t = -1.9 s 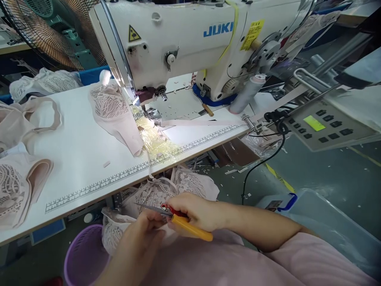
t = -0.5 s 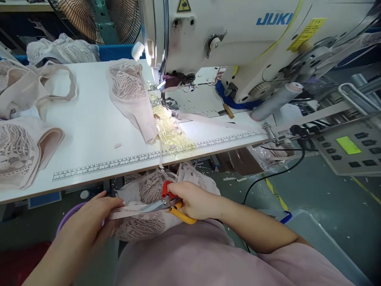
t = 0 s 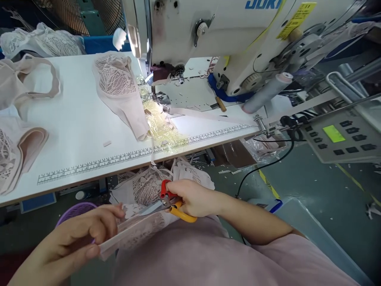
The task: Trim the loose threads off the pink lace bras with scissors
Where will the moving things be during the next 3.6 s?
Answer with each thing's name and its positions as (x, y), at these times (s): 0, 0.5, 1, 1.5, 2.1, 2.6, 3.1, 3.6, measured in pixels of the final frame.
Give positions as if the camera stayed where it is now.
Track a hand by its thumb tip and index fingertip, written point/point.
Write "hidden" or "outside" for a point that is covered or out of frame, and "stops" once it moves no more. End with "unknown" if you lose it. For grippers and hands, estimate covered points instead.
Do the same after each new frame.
red and yellow scissors: (167, 203) (179, 214) (200, 195) (181, 184) (183, 175) (187, 190) (185, 190) (185, 183)
pink lace bra: (138, 215) (140, 217) (166, 218) (172, 220) (162, 216) (158, 216) (154, 216) (155, 215)
right hand: (173, 211)/(171, 205) (184, 217)/(183, 213) (183, 209)/(188, 197) (161, 199)/(169, 184) (177, 203)/(182, 185) (186, 219)/(196, 194) (181, 215)/(195, 197) (177, 199)/(193, 193)

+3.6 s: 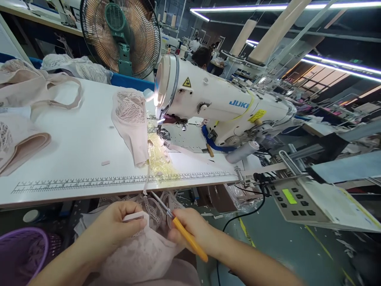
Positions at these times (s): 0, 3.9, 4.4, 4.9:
red and yellow scissors: (174, 219) (142, 208) (140, 284) (141, 209)
right hand: (165, 238)/(180, 233) (149, 220)/(149, 213) outside/(150, 279) (153, 217)/(161, 212)

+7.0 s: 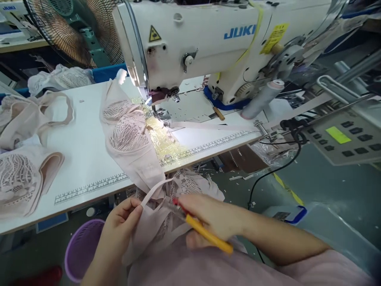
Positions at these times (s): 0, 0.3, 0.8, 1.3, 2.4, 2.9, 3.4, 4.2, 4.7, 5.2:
red and yellow scissors: (186, 217) (174, 222) (171, 220) (170, 221) (168, 224) (179, 224) (211, 205) (201, 206) (192, 184) (188, 200)
pink lace bra: (156, 222) (157, 225) (156, 227) (150, 230) (151, 237) (161, 240) (174, 244) (183, 234) (179, 230) (169, 230)
left hand: (142, 204)/(141, 213) (145, 207)/(144, 216) (148, 209)/(145, 219) (160, 231)/(162, 227) (149, 230)/(153, 233) unknown
right hand: (180, 242)/(190, 215) (174, 245)/(185, 230) (166, 242)/(182, 234) (167, 244)/(178, 226) (182, 233)/(172, 226) (190, 236)/(186, 229) (196, 215)/(206, 210) (183, 206)/(187, 204) (176, 203)/(181, 189) (193, 229)/(198, 207)

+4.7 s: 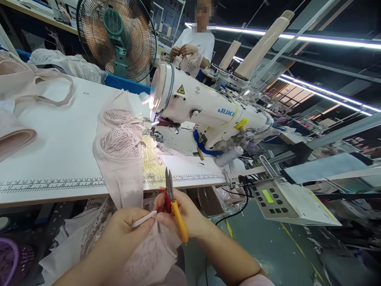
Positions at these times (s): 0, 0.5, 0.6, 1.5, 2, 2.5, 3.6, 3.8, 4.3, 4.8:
red and yellow scissors: (173, 205) (163, 222) (162, 222) (162, 224) (160, 224) (159, 225) (158, 241) (132, 262) (170, 285) (196, 204)
pink lace bra: (149, 253) (138, 254) (136, 254) (135, 258) (135, 258) (133, 257) (117, 252) (105, 254) (118, 247) (129, 241)
left hand: (157, 217)/(150, 234) (149, 209)/(139, 223) (148, 208)/(140, 223) (147, 211)/(132, 224) (146, 212)/(130, 225) (143, 213)/(126, 223) (124, 217)/(126, 220) (120, 219)/(124, 219) unknown
right hand: (155, 221)/(161, 209) (165, 251)/(169, 233) (163, 250)/(168, 232) (160, 256)/(169, 232) (157, 250)/(169, 233) (152, 241)/(168, 238) (157, 250)/(171, 241) (151, 259)/(148, 256) outside (191, 209)/(195, 210)

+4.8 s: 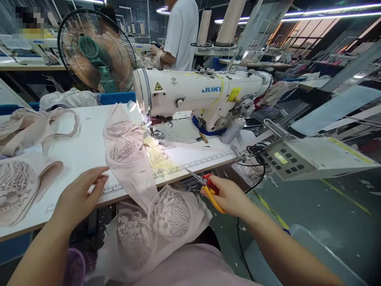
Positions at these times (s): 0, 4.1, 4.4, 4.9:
red and yellow scissors: (207, 186) (136, 207) (143, 191) (136, 186)
pink lace bra: (126, 149) (149, 231) (155, 219) (157, 215)
left hand: (105, 178)/(106, 169) (117, 246)/(121, 226) (140, 214)/(138, 213) (137, 204)/(130, 211)
right hand: (203, 191)/(207, 191) (152, 212)/(150, 207) (155, 199)/(158, 191) (149, 195)/(153, 188)

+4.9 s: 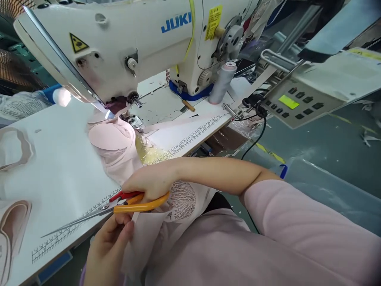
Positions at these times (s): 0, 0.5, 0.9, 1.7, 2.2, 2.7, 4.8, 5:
red and yellow scissors: (116, 207) (113, 215) (125, 194) (160, 232) (167, 225) (188, 227) (206, 220) (199, 197)
pink lace bra: (156, 222) (158, 222) (156, 231) (148, 246) (149, 249) (160, 248) (169, 250) (176, 247)
left hand: (130, 220)/(126, 228) (131, 221)/(129, 216) (132, 220)/(133, 222) (127, 231)/(127, 242) (143, 241)/(143, 246) (156, 254)/(160, 250) (145, 234)/(138, 214) (162, 219)/(146, 196)
right hand: (138, 209)/(139, 200) (137, 214)/(137, 204) (140, 209)/(137, 195) (166, 270)/(177, 241) (168, 256)/(178, 232) (183, 242)/(197, 227) (201, 238)/(212, 216) (183, 219)/(188, 206)

